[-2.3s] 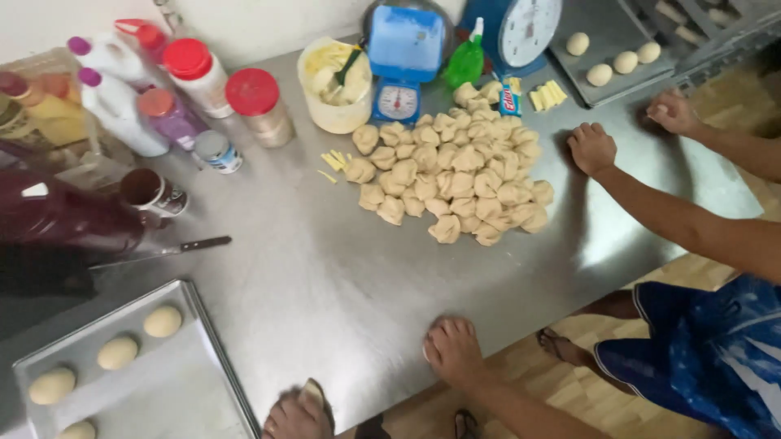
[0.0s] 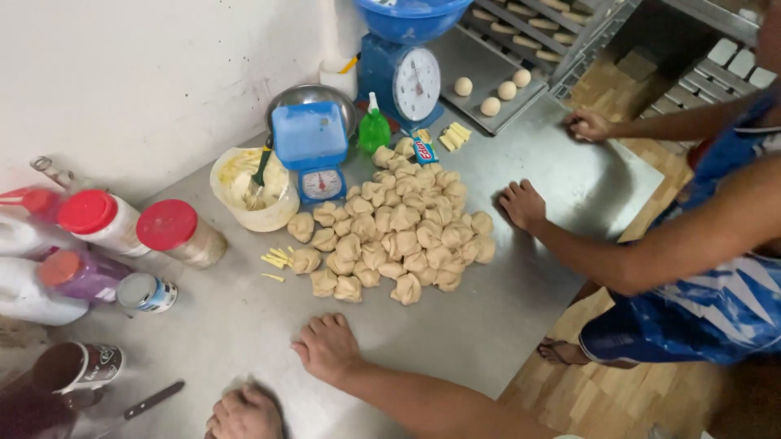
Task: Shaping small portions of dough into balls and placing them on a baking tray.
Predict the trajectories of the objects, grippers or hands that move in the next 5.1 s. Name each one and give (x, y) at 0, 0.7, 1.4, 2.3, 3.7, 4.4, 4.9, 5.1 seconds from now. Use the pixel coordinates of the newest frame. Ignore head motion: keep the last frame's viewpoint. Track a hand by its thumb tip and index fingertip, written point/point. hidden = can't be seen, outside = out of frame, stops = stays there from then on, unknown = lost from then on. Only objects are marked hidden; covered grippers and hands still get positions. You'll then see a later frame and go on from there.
dough ball: hidden hidden hidden (406, 402) hidden hidden (432, 417) (384, 376)
left hand: (243, 382)/(239, 401) (258, 430)/(251, 425) outside outside (257, 404)/(247, 403) (236, 388)/(229, 397) outside outside
right hand: (293, 346)/(308, 340) (356, 360)/(362, 361) (401, 400)/(406, 391) (397, 400)/(401, 395) (280, 347)/(294, 344) (312, 348)/(317, 342) (420, 424)/(426, 408) (374, 374)/(379, 368)

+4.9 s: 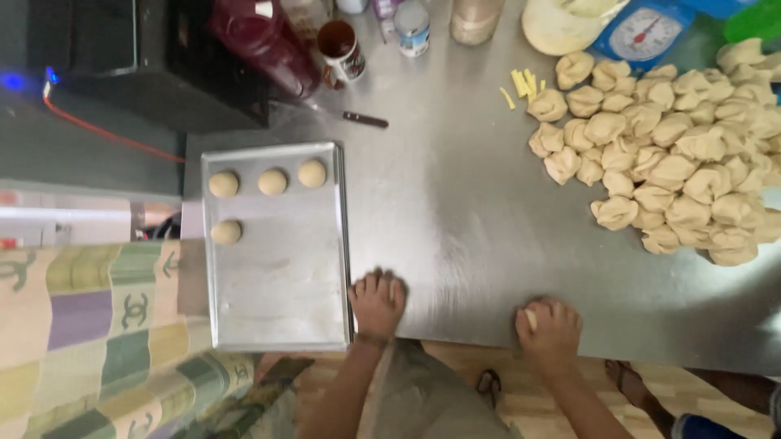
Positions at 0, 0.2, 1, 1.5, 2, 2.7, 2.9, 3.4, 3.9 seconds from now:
dough ball: hidden hidden hidden hidden hidden (394, 251) (397, 239) (404, 211) hidden
dough ball: (531, 320) (522, 261) (532, 301) (529, 281) (525, 261) (525, 298) (522, 249) (504, 269) (493, 237)
left hand: (396, 282)/(390, 275) (402, 225)/(399, 221) (397, 253)/(391, 253) (430, 157)/(425, 156) (401, 219)/(396, 216) (398, 243)/(396, 232) (410, 195)/(407, 189) (408, 206)/(403, 205) (424, 216)/(420, 209)
right hand: (518, 314)/(532, 311) (516, 251)/(524, 251) (524, 292)/(531, 293) (485, 167)/(489, 176) (516, 253)/(523, 252) (517, 292)/(527, 290) (515, 236)/(522, 239) (495, 261)/(504, 260) (487, 233)/(491, 230)

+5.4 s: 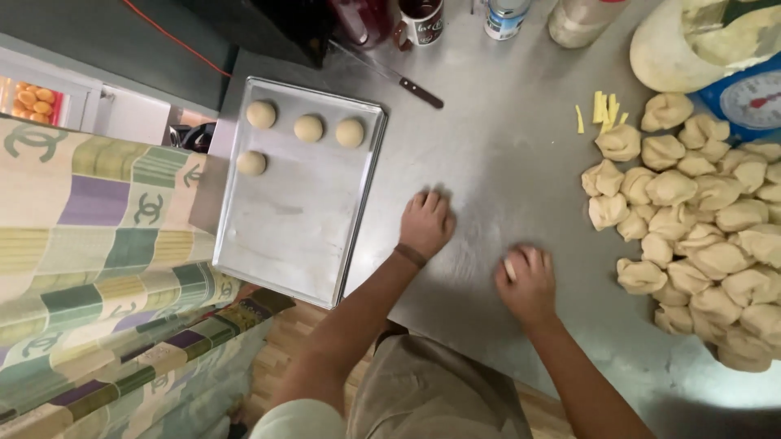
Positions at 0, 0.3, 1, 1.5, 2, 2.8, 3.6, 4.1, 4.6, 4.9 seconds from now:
dough ball: hidden hidden (448, 182) (403, 222) hidden hidden hidden (406, 220) (419, 192) (426, 175)
dough ball: (511, 268) (516, 222) (522, 240) (513, 293) hidden hidden (534, 219) (521, 266) (527, 184) (506, 255)
left hand: (447, 213)/(445, 206) (457, 171)/(454, 167) (455, 185)/(452, 171) (410, 219)/(402, 216) (440, 200)/(434, 190) (430, 170)/(424, 167) (434, 159)/(431, 160) (418, 207)/(416, 202) (456, 151)/(452, 147) (431, 176)/(429, 163)
right hand: (502, 263)/(509, 260) (509, 210)/(515, 212) (560, 234)/(571, 217) (504, 282)/(519, 282) (521, 199)/(528, 212) (526, 183)/(531, 188) (532, 207)/(536, 207) (510, 255)/(519, 259) (522, 170)/(525, 173) (496, 241)/(505, 241)

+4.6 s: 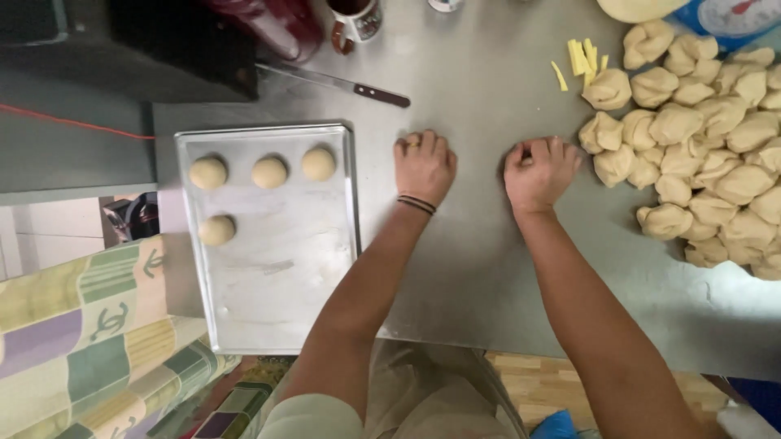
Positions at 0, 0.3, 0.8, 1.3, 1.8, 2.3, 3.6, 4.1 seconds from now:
dough ball: (420, 208) (421, 187) (432, 200) (444, 193) (443, 211) (270, 226) (270, 237) (270, 237)
dough ball: (527, 161) (527, 242) (526, 233) (540, 238) (494, 215) (313, 234) (322, 228) (322, 228)
dough ball: (270, 172) (270, 172) (270, 172) (270, 172) (270, 172) (270, 172) (263, 173) (280, 156)
left hand: (445, 151)/(440, 149) (426, 186)/(420, 173) (441, 187)/(431, 177) (452, 182)/(441, 177) (449, 219)/(443, 198) (290, 227)/(263, 212) (264, 193)/(230, 162) (289, 167)/(269, 139)
right hand: (521, 150)/(528, 154) (517, 234)/(527, 232) (517, 231)/(523, 223) (526, 236)/(538, 229) (479, 229)/(488, 202) (305, 251)/(295, 223) (569, 392)/(572, 372) (550, 425)/(537, 413)

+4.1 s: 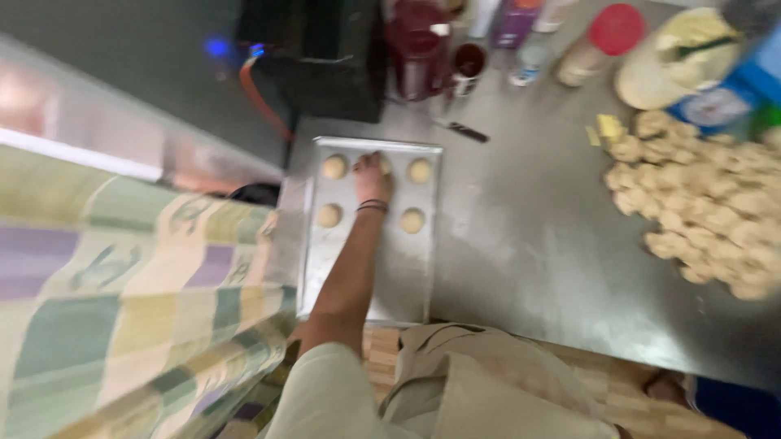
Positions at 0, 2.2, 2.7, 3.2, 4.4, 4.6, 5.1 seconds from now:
dough portion: (627, 201) (541, 275) (465, 325) (524, 375) (495, 295) (491, 283) hidden
dough portion: hidden hidden hidden hidden hidden (591, 303) (556, 218)
left hand: (387, 175)/(377, 153) (549, 262)/(563, 264) (457, 306)/(470, 313) (529, 374)/(514, 366) (513, 232)/(508, 235) (490, 275)/(484, 270) (509, 190)/(502, 193)

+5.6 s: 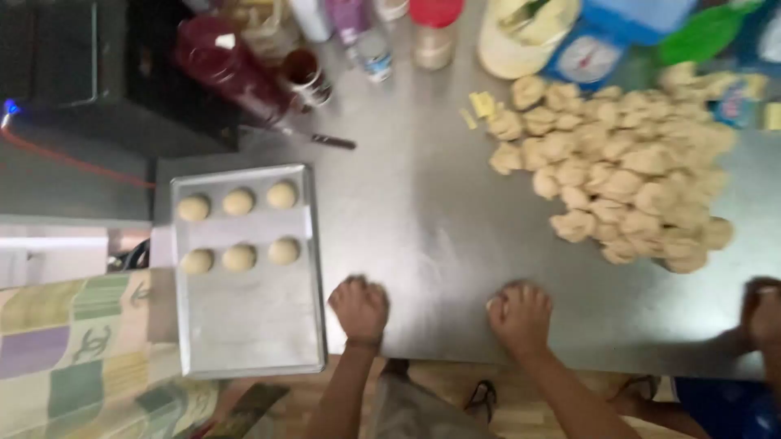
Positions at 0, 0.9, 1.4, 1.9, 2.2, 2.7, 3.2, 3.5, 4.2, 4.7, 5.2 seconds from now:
dough portion: (467, 258) (503, 311) (504, 312) (505, 312) (497, 299) (484, 277) (470, 255) (472, 254) (474, 253) (484, 273) (493, 293)
left hand: (375, 293)/(368, 291) (372, 302)/(366, 298) (387, 193)/(381, 199) (370, 305)/(365, 300) (369, 243)/(365, 244) (381, 298)/(378, 293) (363, 242)/(360, 241) (376, 191)/(370, 193) (367, 258)/(361, 259) (379, 181)/(374, 183) (363, 268)/(357, 272)
right hand: (496, 304)/(505, 304) (500, 307)/(507, 308) (434, 193)/(444, 196) (496, 300)/(505, 303) (451, 225)/(464, 233) (459, 263)/(468, 262) (465, 243)/(472, 248) (427, 189)/(440, 192) (466, 247)/(475, 245) (423, 170)/(432, 172) (483, 281)/(492, 281)

